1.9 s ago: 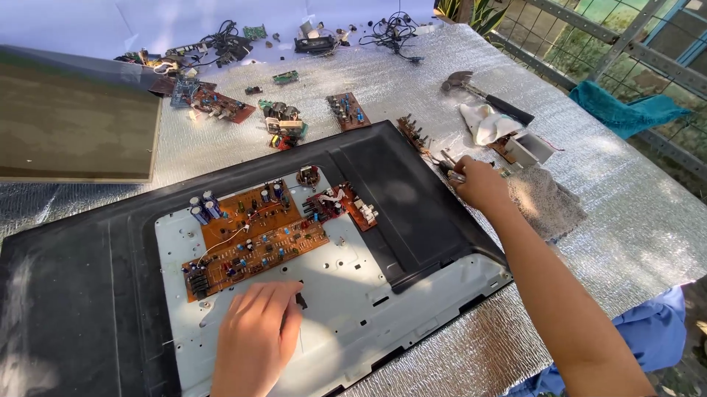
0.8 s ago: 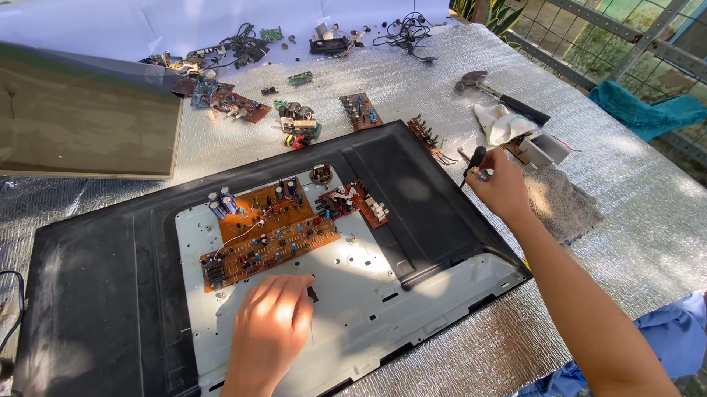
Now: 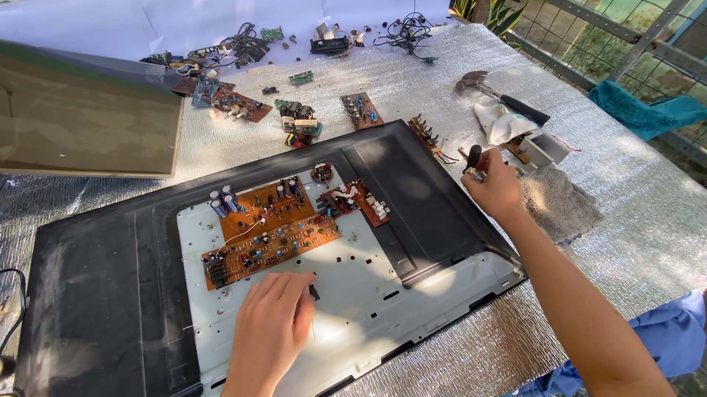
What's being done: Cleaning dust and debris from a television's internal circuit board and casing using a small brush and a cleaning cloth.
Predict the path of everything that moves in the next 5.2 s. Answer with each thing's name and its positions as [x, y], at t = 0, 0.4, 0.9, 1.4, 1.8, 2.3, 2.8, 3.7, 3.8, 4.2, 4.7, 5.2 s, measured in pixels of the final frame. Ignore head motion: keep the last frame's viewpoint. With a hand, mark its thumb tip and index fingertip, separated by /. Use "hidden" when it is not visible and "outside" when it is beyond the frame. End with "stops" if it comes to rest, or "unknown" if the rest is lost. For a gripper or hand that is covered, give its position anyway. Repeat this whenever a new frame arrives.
clear-handled tester screwdriver: [475, 173] [473, 180] [483, 178] [505, 165] [508, 168] [506, 159] [512, 164] [501, 172] [506, 171] [499, 172] [501, 172] [512, 175]
small black-handled screwdriver: [473, 158] [463, 163] [457, 174] [475, 178] [471, 169] [474, 173] [476, 166] [468, 169] [471, 164] [466, 170] [465, 171] [473, 173]
right hand: [465, 177]/[479, 167] [463, 184]/[473, 174] [471, 184]/[477, 176] [489, 164]/[491, 164] [491, 159]/[493, 159] [487, 151]/[492, 157] [495, 146]/[495, 153] [486, 157]/[486, 160] [491, 155]/[492, 155] [483, 159]/[482, 160] [489, 158]/[488, 156] [496, 154]/[501, 155]

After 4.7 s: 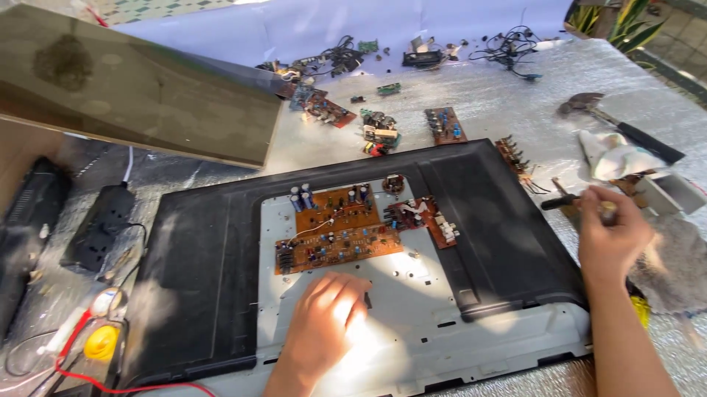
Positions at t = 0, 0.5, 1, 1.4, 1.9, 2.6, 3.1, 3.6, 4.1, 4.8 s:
clear-handled tester screwdriver: [606, 212] [621, 217] [618, 216] [621, 218] [614, 214] [610, 213] [622, 214] [627, 220] stops
small black-handled screwdriver: [558, 203] [568, 207] [569, 212] [573, 206] [565, 218] [558, 205] [572, 206] [571, 211] stops
right hand: [592, 192]/[591, 190] [603, 189]/[608, 192] [601, 195]/[605, 191] [607, 192]/[606, 189] [592, 191]/[600, 199] [587, 192]/[597, 204] [601, 189]/[610, 203] [610, 191]/[619, 201] stops

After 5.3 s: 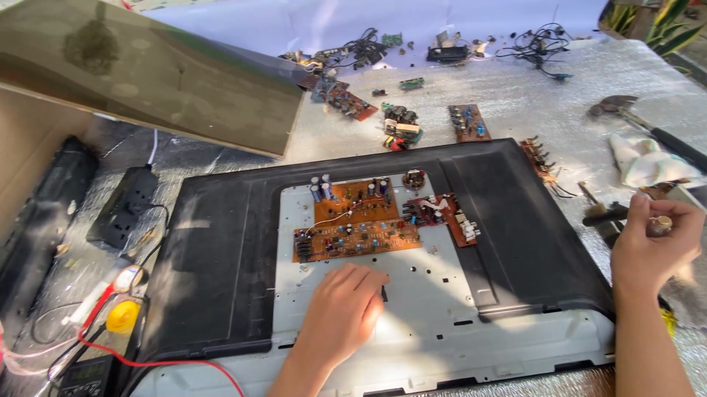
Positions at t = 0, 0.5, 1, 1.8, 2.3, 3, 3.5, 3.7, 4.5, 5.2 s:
clear-handled tester screwdriver: [658, 226] [646, 223] [662, 228] [677, 221] [599, 229] [625, 219] [558, 193] [513, 151] [501, 199] [484, 267]
small black-handled screwdriver: [603, 217] [595, 219] [601, 215] [586, 222] stops
brown circuit board with four knobs: [468, 124] [468, 124] [468, 124] [468, 124] [468, 124] [468, 124] [468, 124] [468, 124] [459, 112] [401, 218]
left hand: [370, 291]/[384, 286] [375, 293]/[386, 283] [371, 291]/[385, 284] [369, 288]/[383, 283] [369, 289]/[383, 281] [366, 288]/[382, 283] [371, 289]/[384, 281] [375, 291]/[384, 281] [364, 297]/[380, 293] [381, 301]/[356, 238]
right hand: [643, 197]/[653, 208] [636, 196]/[635, 204] [650, 199]/[659, 213] [653, 198]/[659, 214] [577, 228]/[585, 220] [602, 208]/[610, 211] [545, 194]/[568, 211] [494, 152]/[513, 144] [457, 125]/[490, 110] [444, 265]/[465, 208]

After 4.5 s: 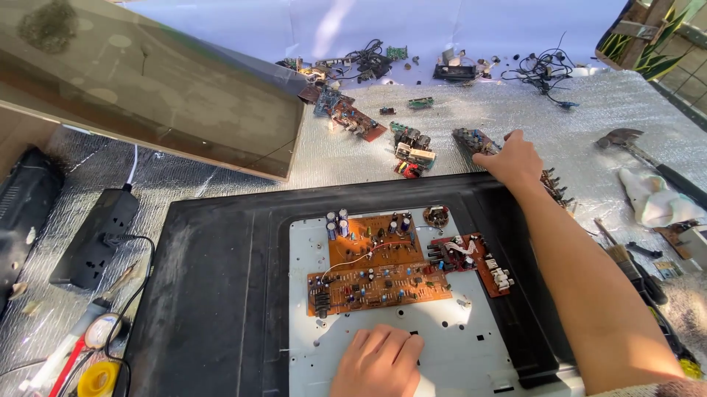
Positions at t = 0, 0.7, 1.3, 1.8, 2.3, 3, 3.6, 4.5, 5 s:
clear-handled tester screwdriver: [540, 252] [544, 346] [532, 391] [524, 370] [576, 365] [563, 369] [577, 379] [580, 380] [650, 376]
brown circuit board with four knobs: [478, 144] [462, 302] [444, 373] outside [418, 356] [422, 346] [419, 350] [419, 349] [420, 344]
left hand: [390, 360]/[409, 357] outside/[395, 307] [365, 396]/[367, 314] outside/[397, 345] [413, 380]/[391, 344] [415, 363]/[397, 340] [408, 369]/[392, 344] [408, 367]/[393, 342] [404, 365]/[388, 338]
right hand: [475, 157]/[509, 143] [491, 336]/[523, 278] [489, 393]/[491, 331] [480, 368]/[481, 328] [543, 329]/[540, 339] [528, 335]/[530, 346] [538, 342]/[539, 353] [540, 341]/[541, 350] [664, 362]/[595, 317]

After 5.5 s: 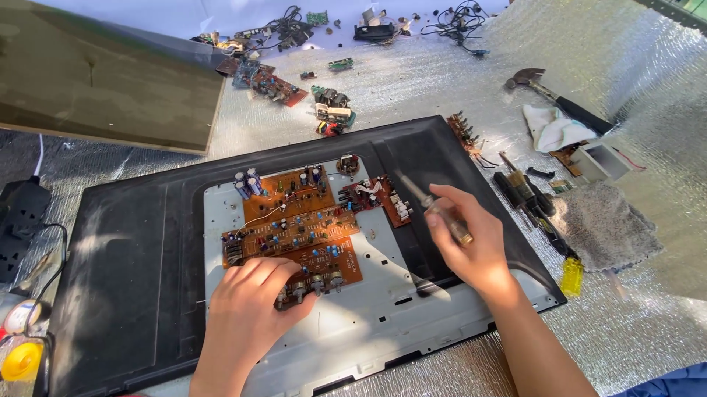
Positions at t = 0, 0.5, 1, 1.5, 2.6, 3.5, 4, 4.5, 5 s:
clear-handled tester screwdriver: [437, 212] [388, 257] [388, 259] [380, 253] [532, 185] hidden hidden hidden hidden
brown circuit board with four knobs: [318, 270] [319, 271] [312, 274] stops
circuit board with aluminium heatsink: [597, 161] [597, 161] [597, 161] [597, 161] [597, 161] [573, 154] [586, 167] [583, 167] [579, 165]
right hand: [432, 216]/[433, 190] [381, 267]/[381, 249] [376, 264]/[376, 251] [378, 266]/[387, 251] [530, 187]/[540, 187] [575, 189]/[567, 175] [581, 183]/[589, 168] [580, 182]/[582, 181] [581, 182]/[586, 175]

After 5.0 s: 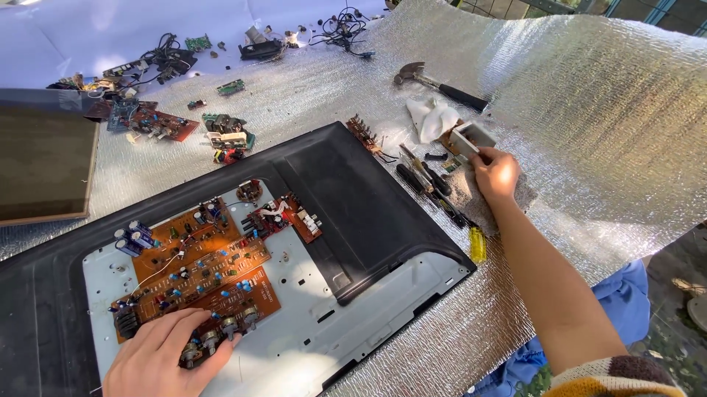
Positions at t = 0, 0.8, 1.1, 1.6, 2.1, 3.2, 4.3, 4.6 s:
grey cleaning cloth: [486, 198] [486, 198] [486, 198] [497, 220] [512, 223] [649, 153] [538, 199] [537, 204]
right hand: [473, 156]/[476, 149] [471, 156]/[473, 151] [466, 158]/[473, 151] [487, 164]/[494, 166] [512, 175]/[513, 165] [654, 137]/[644, 142] [516, 199]/[520, 181] [548, 197]/[578, 187]

